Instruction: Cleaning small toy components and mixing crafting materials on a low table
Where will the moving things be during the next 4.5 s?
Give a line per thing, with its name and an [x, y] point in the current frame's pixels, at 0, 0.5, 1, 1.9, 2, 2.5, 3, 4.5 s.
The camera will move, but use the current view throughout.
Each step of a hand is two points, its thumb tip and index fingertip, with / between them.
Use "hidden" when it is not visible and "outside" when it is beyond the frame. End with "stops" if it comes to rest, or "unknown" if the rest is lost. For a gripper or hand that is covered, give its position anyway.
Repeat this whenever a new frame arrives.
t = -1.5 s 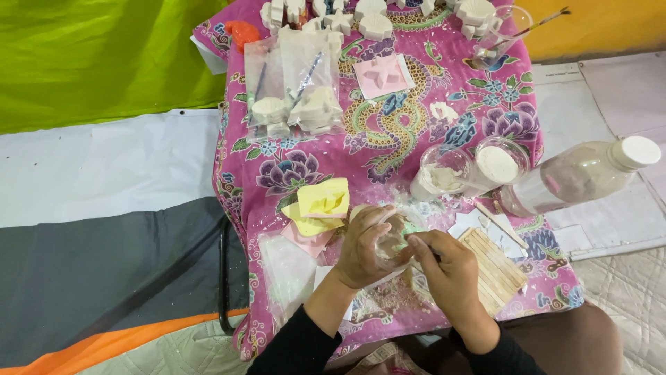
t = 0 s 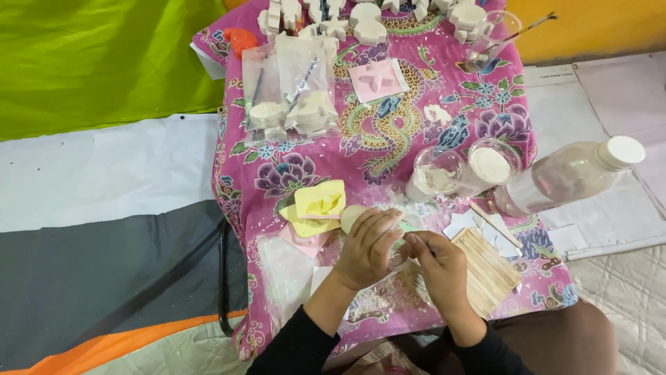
clear plastic mixing cup: [388, 242] [393, 235] [364, 234] [344, 240] [345, 240] [349, 241] [376, 258] [331, 246]
metal spoon: [404, 242] [414, 240] [430, 234] [421, 238] [420, 239] [427, 234] [401, 266] [421, 237]
left hand: [404, 236]/[400, 230] [412, 250]/[381, 218] [391, 246]/[346, 210] [372, 248]/[321, 223] [372, 247]/[323, 222] [378, 249]/[328, 219] [403, 275]/[376, 248] [364, 249]/[308, 227]
right hand: [413, 240]/[403, 242] [445, 238]/[435, 237] [484, 233]/[469, 234] [443, 242]/[439, 249] [437, 247]/[436, 250] [458, 236]/[447, 238] [412, 272]/[407, 266] [447, 237]/[440, 240]

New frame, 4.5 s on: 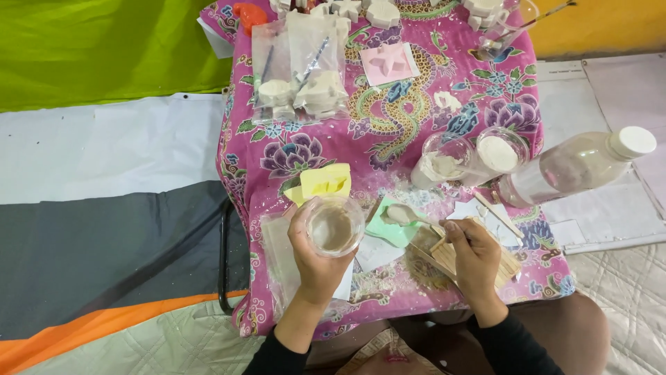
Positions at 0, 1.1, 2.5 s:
clear plastic mixing cup: [334, 226] [379, 241] [356, 217]
metal spoon: [423, 221] [404, 249] [429, 219]
left hand: [366, 230]/[312, 206] [395, 252]/[372, 226] [388, 225]/[338, 197]
right hand: [448, 222]/[442, 225] [426, 266]/[420, 258] [453, 223]/[449, 231]

